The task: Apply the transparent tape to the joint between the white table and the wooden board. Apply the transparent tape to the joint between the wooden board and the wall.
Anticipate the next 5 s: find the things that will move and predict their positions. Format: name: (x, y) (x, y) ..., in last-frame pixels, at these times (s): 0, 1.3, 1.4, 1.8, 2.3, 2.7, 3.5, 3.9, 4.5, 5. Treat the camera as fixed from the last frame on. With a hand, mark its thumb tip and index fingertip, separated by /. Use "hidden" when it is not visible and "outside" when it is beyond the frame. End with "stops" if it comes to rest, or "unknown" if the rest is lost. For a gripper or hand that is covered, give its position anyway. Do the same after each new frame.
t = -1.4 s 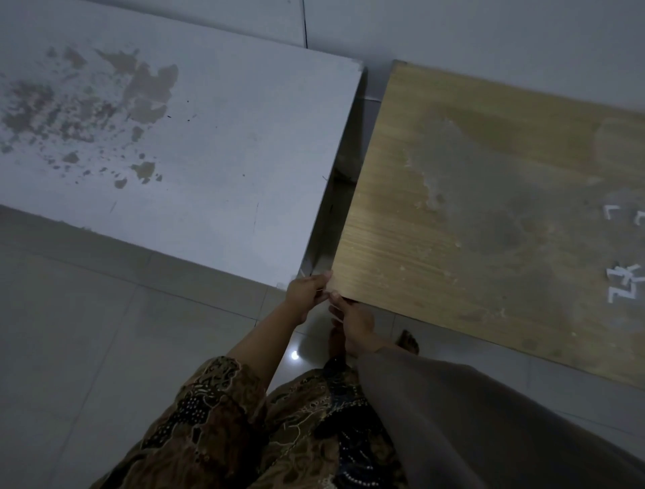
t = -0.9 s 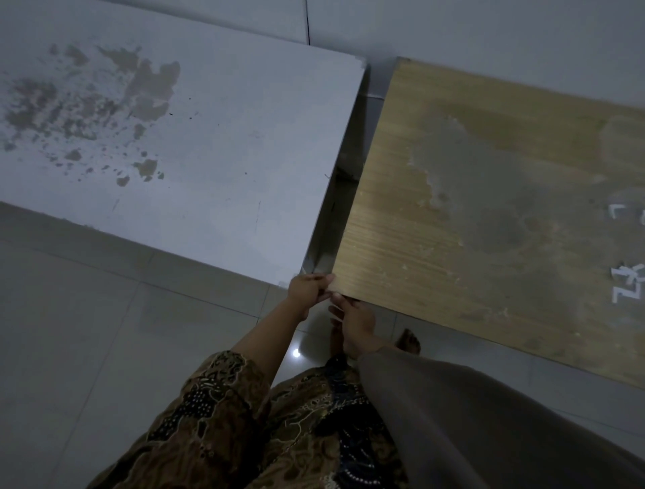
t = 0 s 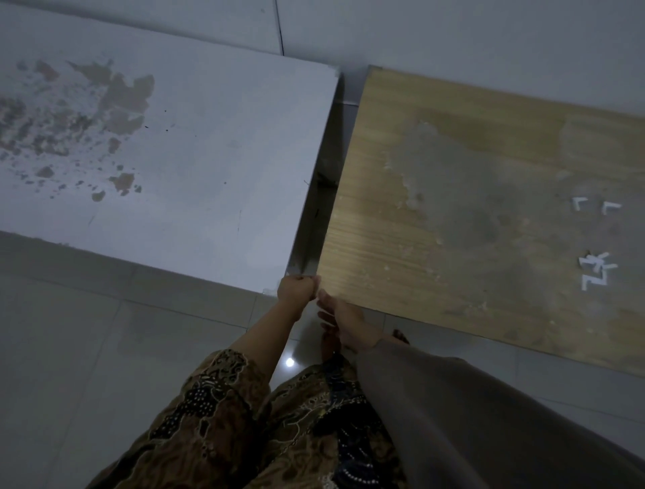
clear L-shaped adhesive corner guard: (577, 202) (577, 202) (577, 202) (577, 202) (580, 206) (625, 191) outside outside stops
left hand: (315, 282)/(317, 289) (537, 249)/(551, 250) (547, 243)/(556, 245) (579, 216)/(583, 214) (580, 210)/(594, 209) (620, 194)/(619, 185) outside outside outside outside
right hand: (319, 292)/(318, 298) (619, 270)/(606, 268) (630, 265)/(617, 261) (640, 212)/(628, 206) (596, 202)/(589, 200) (640, 198)/(638, 196) outside outside outside outside

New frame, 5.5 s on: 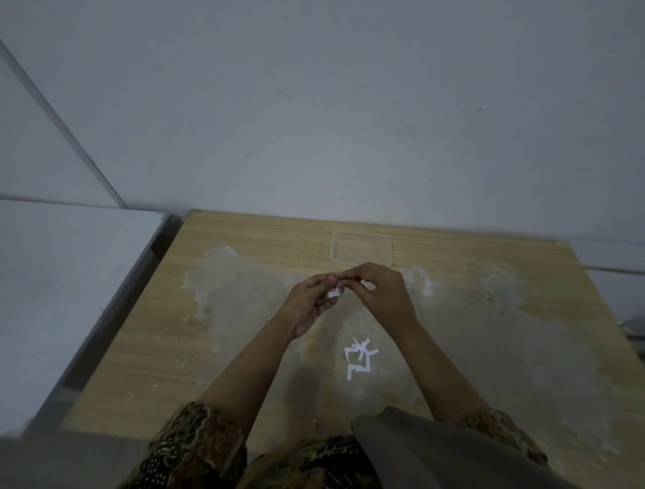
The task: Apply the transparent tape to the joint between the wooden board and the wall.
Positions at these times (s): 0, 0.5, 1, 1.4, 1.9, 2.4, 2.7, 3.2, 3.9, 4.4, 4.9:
clear L-shaped adhesive corner guard: (335, 291) (338, 295) (324, 291) (321, 312) (331, 325) (360, 369) (422, 446) outside outside outside outside
left hand: (333, 280)/(338, 278) (336, 284)/(342, 282) (315, 278)/(320, 272) (317, 302)/(322, 297) (328, 313)/(334, 308) (354, 349)/(356, 354) (411, 422)/(405, 432) (577, 471)/(567, 474) outside outside outside
right hand: (344, 280)/(340, 278) (352, 280)/(340, 280) (351, 295)/(348, 296) (370, 368)/(381, 377) (384, 375)/(382, 379) (368, 375)/(374, 363) (433, 443)/(436, 436) outside/(629, 484) outside outside outside

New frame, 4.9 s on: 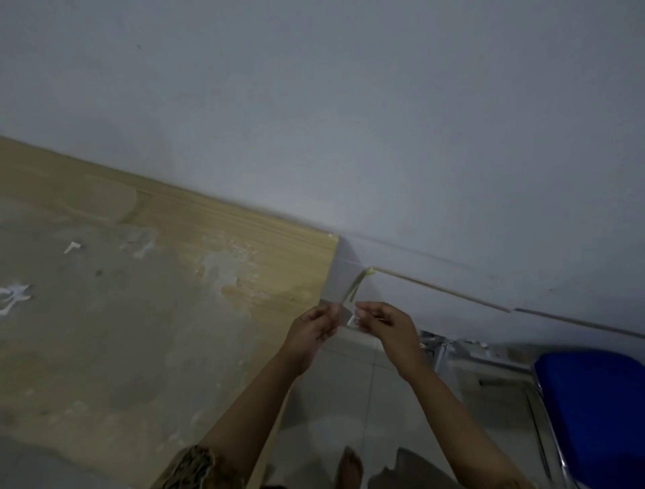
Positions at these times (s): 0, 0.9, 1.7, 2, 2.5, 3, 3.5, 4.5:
clear L-shaped adhesive corner guard: (350, 314) (354, 241) (337, 238) (338, 241) (337, 238) stops
left hand: (336, 313)/(341, 311) (334, 249)/(332, 254) (327, 250)/(323, 241) (328, 250)/(323, 241) (336, 240)/(323, 232) (341, 238)/(327, 229) (339, 240)/(327, 233) (328, 230)/(326, 229)
right hand: (362, 314)/(358, 308) (361, 243)/(359, 241) (338, 238)/(337, 236) (342, 240)/(340, 237) (344, 239)/(341, 237) (341, 241)/(340, 237) (342, 244)/(340, 240) (337, 245)/(334, 251)

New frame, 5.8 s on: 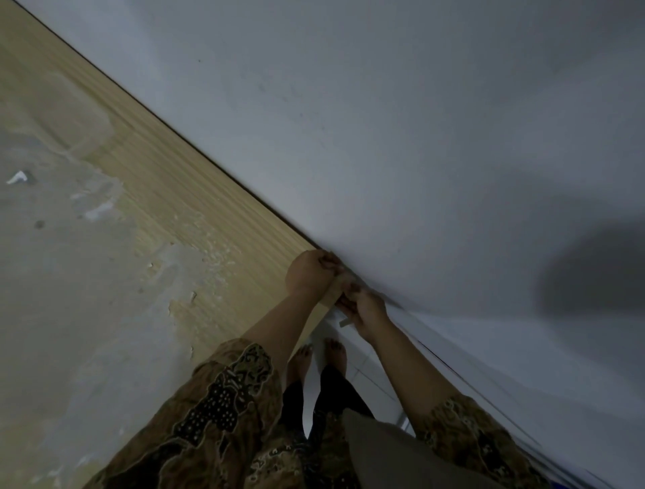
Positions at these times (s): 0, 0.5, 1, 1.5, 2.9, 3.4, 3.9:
left hand: (337, 267)/(341, 263) (339, 268)/(340, 264) (342, 267)/(342, 262) (340, 268)/(341, 262) (348, 285)/(349, 289) stops
right hand: (342, 289)/(338, 289) (354, 279)/(340, 280) (347, 277)/(344, 280) (344, 287)/(342, 284) (345, 276)/(335, 284) (338, 270)/(336, 280) (345, 276)/(335, 277)

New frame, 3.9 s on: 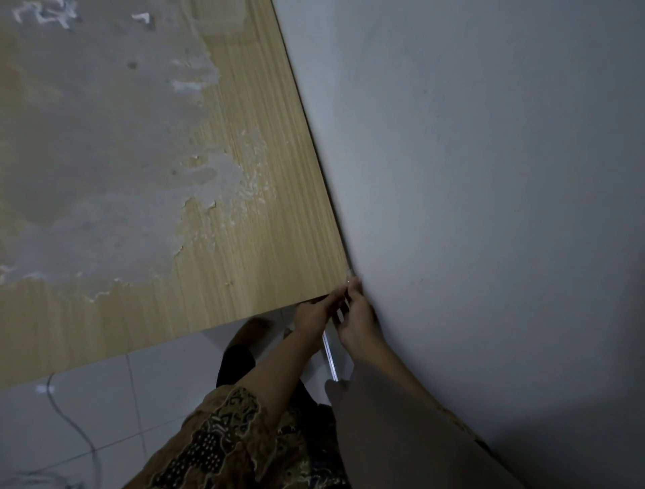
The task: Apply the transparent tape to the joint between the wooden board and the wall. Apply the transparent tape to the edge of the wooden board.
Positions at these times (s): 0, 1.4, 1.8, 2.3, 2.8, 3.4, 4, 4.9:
left hand: (346, 290)/(344, 292) (316, 307)/(326, 316) (183, 313)/(199, 307) outside outside outside outside outside
right hand: (351, 280)/(342, 275) (344, 292)/(338, 300) (250, 290)/(246, 289) (33, 316)/(32, 321) outside outside outside (90, 13)/(107, 2)

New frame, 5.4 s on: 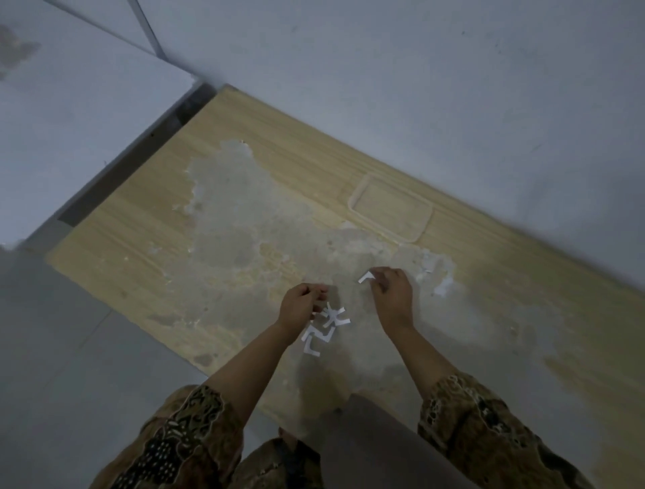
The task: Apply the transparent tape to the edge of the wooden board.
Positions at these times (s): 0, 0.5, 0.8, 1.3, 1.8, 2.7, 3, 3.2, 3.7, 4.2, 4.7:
clear L-shaped adhesive corner guard: (367, 276) (340, 275) (323, 268) (311, 264) (312, 265) (302, 282) (318, 298) (337, 319) (408, 403) outside outside
left hand: (314, 290)/(325, 293) (331, 277)/(336, 263) (319, 262)/(327, 260) (309, 260)/(319, 256) (303, 263)/(312, 260) (298, 277)/(308, 272) (313, 288)/(312, 291) (336, 309)/(325, 316) (401, 389)/(401, 389) outside outside
right hand: (378, 281)/(374, 271) (345, 286)/(348, 282) (320, 281)/(324, 277) (307, 277)/(311, 277) (328, 276)/(324, 278) (301, 332)/(301, 327) (315, 312)/(326, 303) (338, 329)/(344, 326) (415, 418)/(414, 418) outside outside

